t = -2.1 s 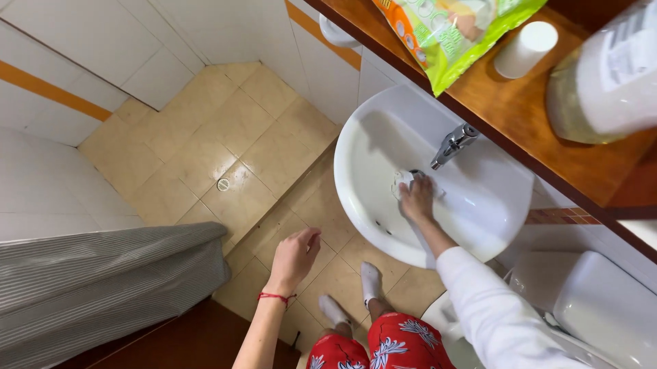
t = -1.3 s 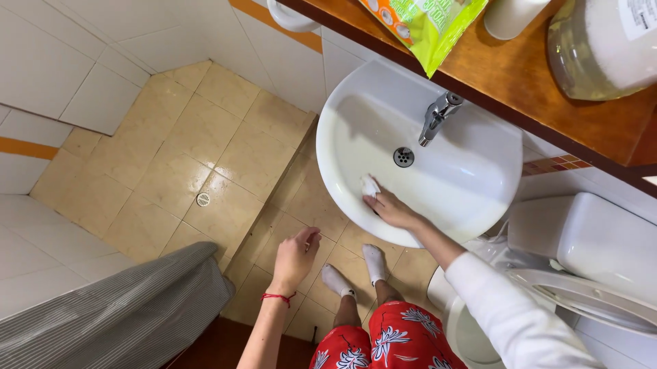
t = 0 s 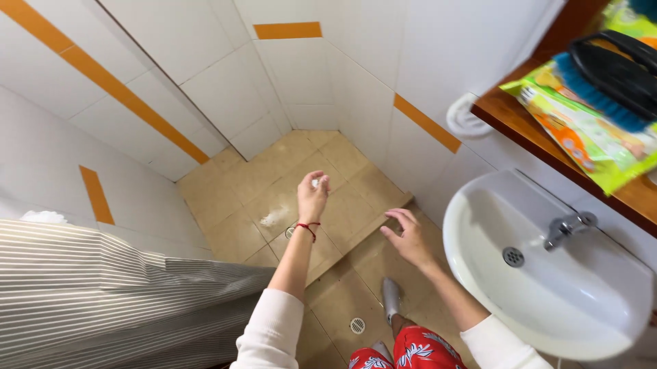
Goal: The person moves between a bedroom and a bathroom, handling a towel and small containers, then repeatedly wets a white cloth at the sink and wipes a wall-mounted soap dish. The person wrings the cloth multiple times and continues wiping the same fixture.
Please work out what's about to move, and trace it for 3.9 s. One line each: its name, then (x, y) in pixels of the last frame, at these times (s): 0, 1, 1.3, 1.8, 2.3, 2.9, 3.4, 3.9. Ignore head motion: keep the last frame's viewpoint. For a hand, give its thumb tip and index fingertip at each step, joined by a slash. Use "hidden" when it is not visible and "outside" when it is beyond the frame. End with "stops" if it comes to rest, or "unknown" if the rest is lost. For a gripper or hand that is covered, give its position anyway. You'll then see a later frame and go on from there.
white cloth wipe: (317, 182) hidden hidden (295, 130) (332, 128) (373, 153) (420, 226) (471, 266)
left hand: (327, 176)/(326, 175) (237, 107)/(243, 131) (242, 110)/(248, 132) (292, 130)/(297, 119) (315, 126)/(316, 126) (379, 146)/(378, 146) (431, 204)/(432, 194) (448, 236)/(450, 229)
right hand: (382, 229)/(386, 213) (336, 165)/(338, 163) (332, 165)/(335, 163) (295, 138)/(305, 129) (352, 125)/(350, 127) (383, 150)/(386, 147) (429, 219)/(429, 212) (497, 282)/(493, 272)

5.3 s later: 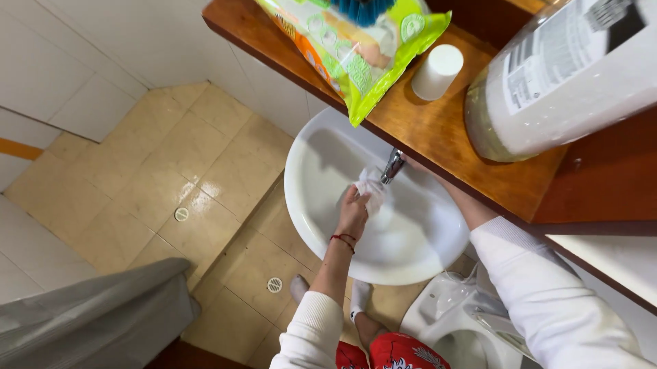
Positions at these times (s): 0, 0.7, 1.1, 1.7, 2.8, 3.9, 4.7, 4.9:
white cloth wipe: (371, 190) (382, 193) (375, 203) (375, 206) (371, 199) (381, 201) (363, 203) (355, 200)
left hand: (368, 193)/(369, 182) (376, 187)/(379, 178) (372, 184)/(376, 187) (374, 194)/(368, 188) (368, 182)/(373, 189) (370, 177)/(380, 184) (356, 191)/(366, 198) (359, 206)/(366, 206)
right hand: (401, 153)/(403, 149) (412, 164)/(415, 169) (386, 194)/(372, 194) (382, 191)/(373, 192) (385, 189)/(383, 187) (413, 181)/(414, 181) (370, 208)/(366, 203) (368, 198)/(363, 193)

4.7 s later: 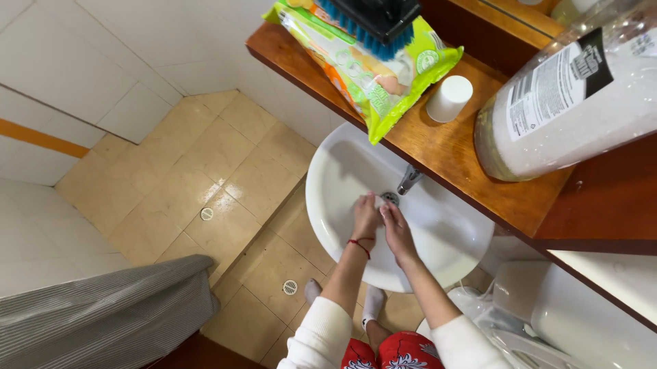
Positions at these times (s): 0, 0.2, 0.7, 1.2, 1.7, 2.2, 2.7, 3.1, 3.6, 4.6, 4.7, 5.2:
white cloth wipe: (379, 204) (371, 200) (349, 191) (328, 182) (256, 195) (228, 189) (219, 193) (201, 198) (183, 174) (155, 118) (159, 120) (161, 108)
left hand: (372, 193)/(381, 200) (375, 205)/(381, 207) (322, 215)/(330, 218) (288, 207)/(290, 202) (255, 191)/(256, 183) (203, 183)/(211, 181) (210, 190)/(212, 184) (182, 184)/(185, 184) (158, 177)/(158, 174) (150, 123)/(139, 98) (146, 120)/(140, 97) (143, 95)/(151, 90)
right hand: (385, 208)/(382, 204) (383, 198)/(379, 195) (359, 167)/(355, 180) (326, 166)/(324, 176) (257, 196)/(261, 184) (242, 180)/(247, 182) (208, 196)/(207, 184) (207, 183)/(210, 175) (189, 163)/(196, 156) (155, 117)/(158, 111) (162, 114)/(167, 108) (171, 107)/(184, 103)

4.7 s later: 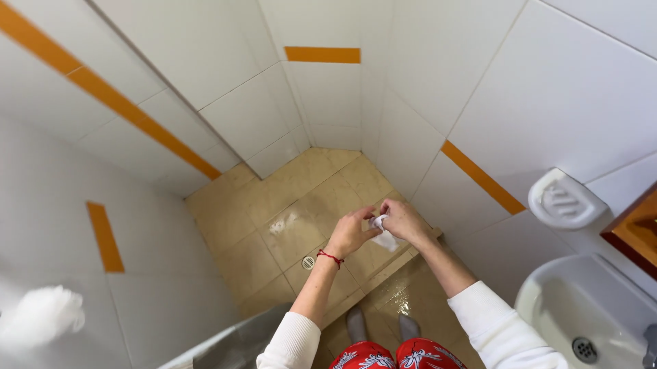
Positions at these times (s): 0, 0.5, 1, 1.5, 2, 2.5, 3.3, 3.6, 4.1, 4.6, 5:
white cloth wipe: (383, 232) (390, 220) (367, 224) (424, 233) (500, 268) (529, 236) (558, 231) (538, 227) (514, 244) (536, 229) (554, 227)
left hand: (382, 235)/(375, 207) (383, 209)/(390, 203) (418, 227)/(419, 222) (431, 268)/(445, 263) (429, 251)/(430, 242) (433, 260)/(434, 254) stops
right hand: (380, 221)/(384, 215) (396, 220)/(407, 216) (408, 233)/(402, 231) (433, 228)/(418, 224) (544, 262)/(506, 232) (527, 230)/(564, 224) (510, 224)/(536, 210) (515, 225)/(525, 208) (519, 248)/(524, 228) (527, 233)/(538, 216) (528, 225)/(544, 211)

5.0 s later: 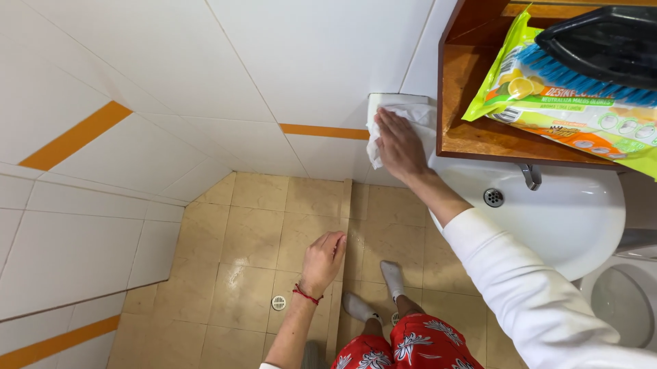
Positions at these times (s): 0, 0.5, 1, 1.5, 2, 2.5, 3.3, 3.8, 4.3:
white cloth wipe: (398, 123) (401, 122) (396, 119) (394, 115) (392, 121) (391, 144) (386, 159) (393, 132) (377, 136)
left hand: (344, 239)/(342, 237) (338, 241)/(338, 239) (337, 244)/(336, 242) (337, 244)/(336, 243) (341, 246)/(340, 244) (344, 246)/(343, 243) (343, 241)/(343, 237) (331, 245)/(330, 242) (326, 190)/(326, 187)
right hand: (381, 138)/(382, 116) (377, 141)/(375, 118) (369, 132)/(366, 107) (357, 140)/(361, 109) (368, 151)/(360, 123) (381, 153)/(381, 130) (379, 151)/(376, 131) (387, 137)/(393, 114) (371, 139)/(374, 120)

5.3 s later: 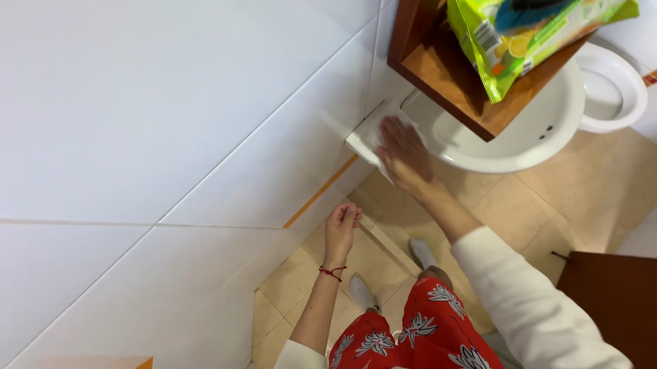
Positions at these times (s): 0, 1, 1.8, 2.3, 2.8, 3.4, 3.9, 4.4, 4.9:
white cloth wipe: (384, 133) (392, 135) (377, 135) (367, 145) (387, 137) (386, 129) (388, 138) (388, 142) (397, 134)
left hand: (351, 208)/(356, 206) (348, 212)/(355, 213) (357, 216)/(363, 218) (356, 216)/(362, 218) (353, 216)/(360, 218) (354, 214)/(360, 215) (365, 211)/(370, 213) stops
right hand: (377, 150)/(382, 128) (367, 159)/(365, 136) (372, 163)/(367, 138) (374, 169)/(365, 147) (391, 161)/(381, 139) (377, 147)/(377, 125) (384, 163)/(380, 146) (387, 165)/(386, 143) (382, 148)/(382, 128)

